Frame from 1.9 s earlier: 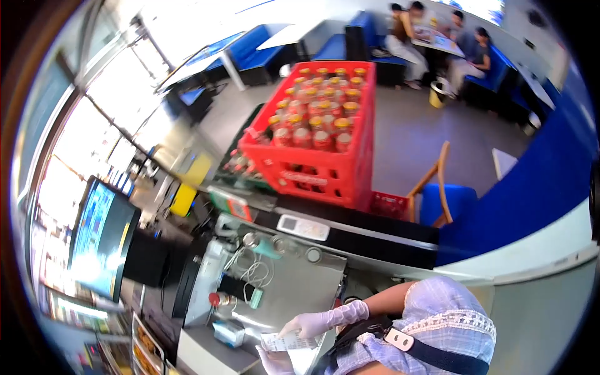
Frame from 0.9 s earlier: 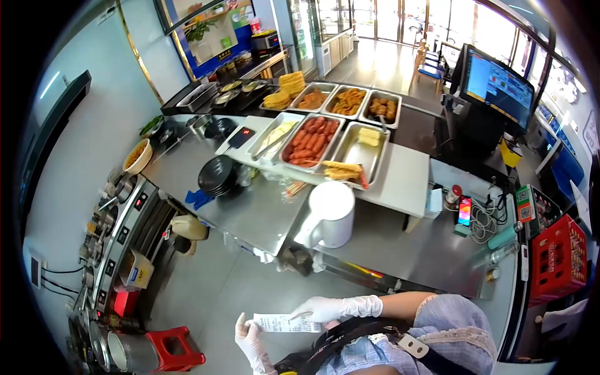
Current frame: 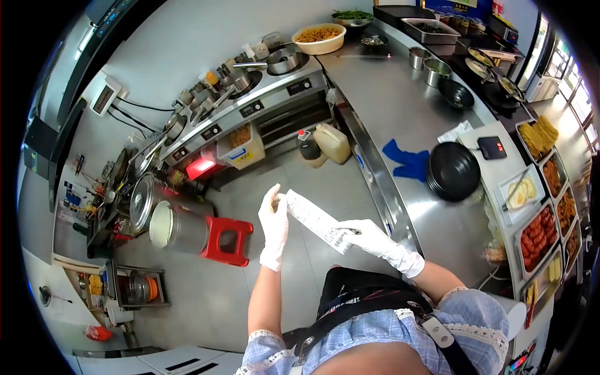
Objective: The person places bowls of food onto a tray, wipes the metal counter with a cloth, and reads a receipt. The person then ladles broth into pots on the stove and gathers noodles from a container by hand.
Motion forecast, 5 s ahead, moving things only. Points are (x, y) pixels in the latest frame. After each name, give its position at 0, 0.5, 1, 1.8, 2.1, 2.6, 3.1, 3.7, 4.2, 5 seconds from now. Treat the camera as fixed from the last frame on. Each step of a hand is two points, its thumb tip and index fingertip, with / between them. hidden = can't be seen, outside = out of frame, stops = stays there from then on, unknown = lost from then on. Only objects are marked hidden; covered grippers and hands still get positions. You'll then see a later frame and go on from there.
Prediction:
white paper receipt: (318, 221) (311, 105) (340, 73) (351, 61) (351, 60) (350, 58) (352, 57) (353, 60) stops
blue cloth: (408, 160) (408, 160) (408, 160) (408, 160) (408, 160) (408, 160) (408, 160) (408, 160) (408, 160) (405, 127)
left hand: (285, 199)/(278, 185) (294, 86)/(295, 81) (333, 59)/(334, 57) (355, 67)/(355, 61) (353, 66)/(354, 60) (353, 62)/(353, 57) (352, 70)/(353, 62) (353, 67)/(353, 68) (352, 70)/(351, 71) (352, 75)/(351, 71)
right hand: (343, 237)/(334, 228) (325, 116)/(324, 113) (347, 84)/(348, 82) (377, 58)/(381, 59) (388, 55)/(391, 56) (380, 52)/(382, 52) (358, 60)/(358, 55) (357, 70)/(362, 65) (357, 69)/(363, 72) (393, 114)/(400, 114)

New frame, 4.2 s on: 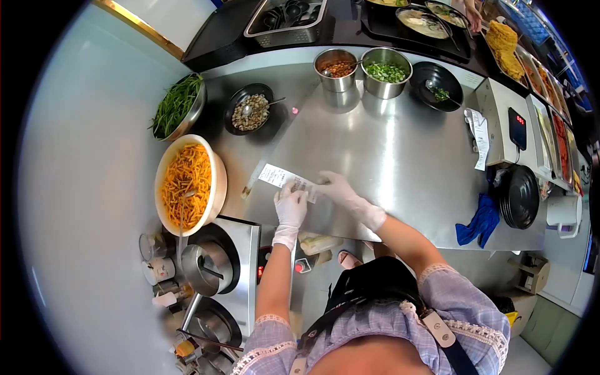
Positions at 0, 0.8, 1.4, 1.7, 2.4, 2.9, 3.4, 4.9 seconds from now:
white paper receipt: (289, 182) (291, 183) (291, 181) (290, 181) (279, 179) stops
blue cloth: (480, 222) (465, 209) (459, 210) (433, 198) (343, 182) (338, 184) (339, 194) (339, 194)
left hand: (307, 195)/(302, 194) (315, 201)/(304, 196) (314, 201)/(304, 196) (315, 200)/(304, 196) (310, 200)/(302, 189) (294, 222)/(286, 213) (281, 216)/(273, 208) (265, 195)/(262, 181)
right hand: (316, 190)/(316, 179) (438, 206)/(441, 195) (439, 211)/(457, 199) (412, 197)/(417, 189) (315, 192)/(312, 179) (313, 191)/(305, 181) (294, 192)/(283, 184) (296, 192)/(283, 183)

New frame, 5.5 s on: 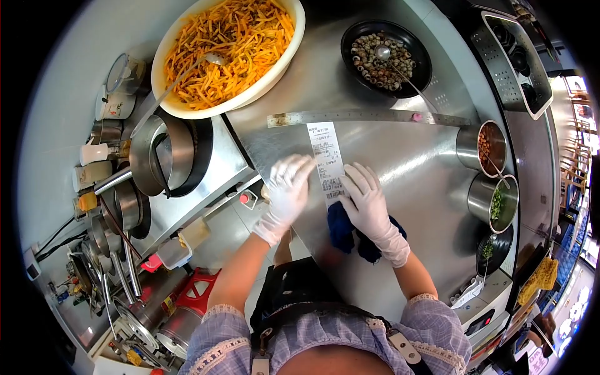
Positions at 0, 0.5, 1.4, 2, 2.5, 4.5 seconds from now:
blue cloth: (358, 234) (365, 227) (362, 207) (359, 216) (369, 256) hidden
left hand: (303, 176)/(313, 162) (336, 214)/(340, 198) (334, 217)/(338, 202) (291, 255)/(294, 247) (247, 289)/(248, 285) (80, 284)/(81, 282)
right hand: (343, 197)/(343, 177) (392, 230)/(398, 220) (353, 212)/(357, 196) (363, 233)/(365, 225) (288, 288)/(292, 285) (81, 291)/(85, 291)

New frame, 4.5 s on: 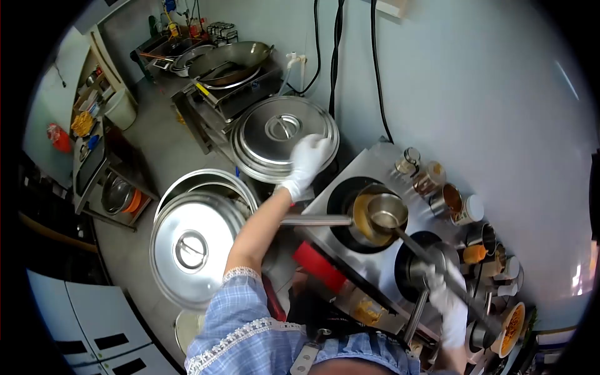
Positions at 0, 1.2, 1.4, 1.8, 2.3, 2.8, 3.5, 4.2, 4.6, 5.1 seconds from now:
long-handled steel ladle: (422, 253) (406, 228) (420, 234) (383, 162) (290, 141) (291, 144) (323, 147) (380, 196) (464, 302) (475, 337)
round steel pot lid: (283, 131) (250, 110) stops
left hand: (327, 144)/(322, 142) (259, 104)/(258, 102) (303, 157)/(307, 161) (327, 233)/(328, 237) (257, 193)/(260, 185) (223, 191)/(227, 187) (236, 193)/(243, 190) (300, 233)/(305, 226) (386, 304)/(387, 301) (415, 330)/(412, 330)
right hand: (443, 267)/(427, 265) (445, 271)/(436, 275) (465, 291)/(458, 281) (421, 218)/(413, 203) (301, 156)/(302, 159) (299, 152)/(300, 153) (350, 167)/(352, 171) (413, 244)/(398, 237) (467, 345)/(458, 331) outside/(465, 363)

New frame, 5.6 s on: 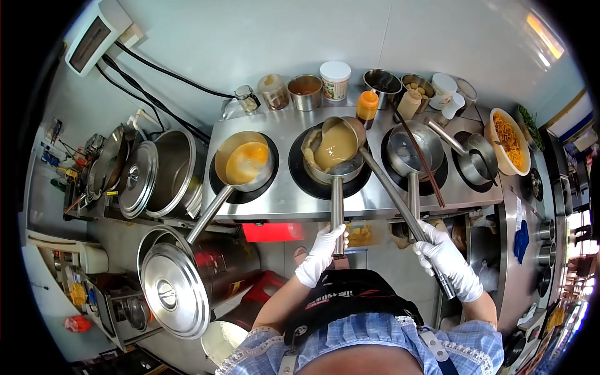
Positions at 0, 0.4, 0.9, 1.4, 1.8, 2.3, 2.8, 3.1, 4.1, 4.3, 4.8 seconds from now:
long-handled steel ladle: (384, 183) (374, 188) (286, 192) (227, 205) (211, 211) stops
left hand: (343, 224)/(344, 227) (340, 225)/(340, 229) (314, 207)/(312, 201) (207, 229)/(226, 223) (227, 270)/(239, 263) (257, 299)/(268, 294) (284, 285)/(297, 282) (324, 272)/(335, 273) (414, 294)/(417, 298) (398, 308)/(402, 311) (333, 360)/(334, 359)
right hand: (419, 246)/(412, 223) (412, 261)/(413, 232) (331, 236)/(320, 226) (349, 246)/(348, 251) (334, 225)/(334, 225) (328, 221)/(329, 223) (344, 253)/(345, 254) (395, 279)/(392, 286) (472, 312)/(470, 314) (487, 300)/(485, 300) (431, 289)/(429, 290)

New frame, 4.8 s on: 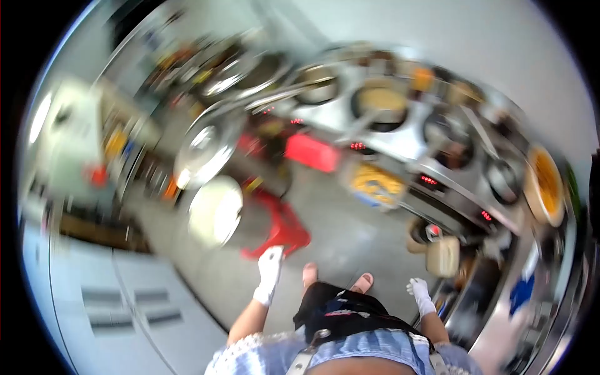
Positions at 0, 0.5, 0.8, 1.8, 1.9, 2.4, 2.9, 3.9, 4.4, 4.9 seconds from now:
handful of white noodles: hidden (220, 213) (230, 206) (176, 194) (162, 188) (144, 169) (176, 195) (153, 179) (144, 169) (164, 181)
left hand: (280, 249)/(282, 251) (215, 221)/(211, 217) (236, 208)/(230, 191) (172, 191)/(173, 186) (159, 186)/(159, 182) (117, 169)/(123, 164) (161, 186)/(165, 183) (151, 178)/(151, 167) (129, 170)/(130, 161) (148, 181)/(150, 171)
right hand: (411, 278)/(409, 280) (371, 249)/(371, 252) (314, 254)/(316, 256) (297, 237)/(300, 237) (277, 225)/(280, 223) (170, 209)/(172, 182) (199, 201)/(205, 200) (188, 195)/(192, 168) (164, 208)/(172, 175) (181, 210)/(185, 180)

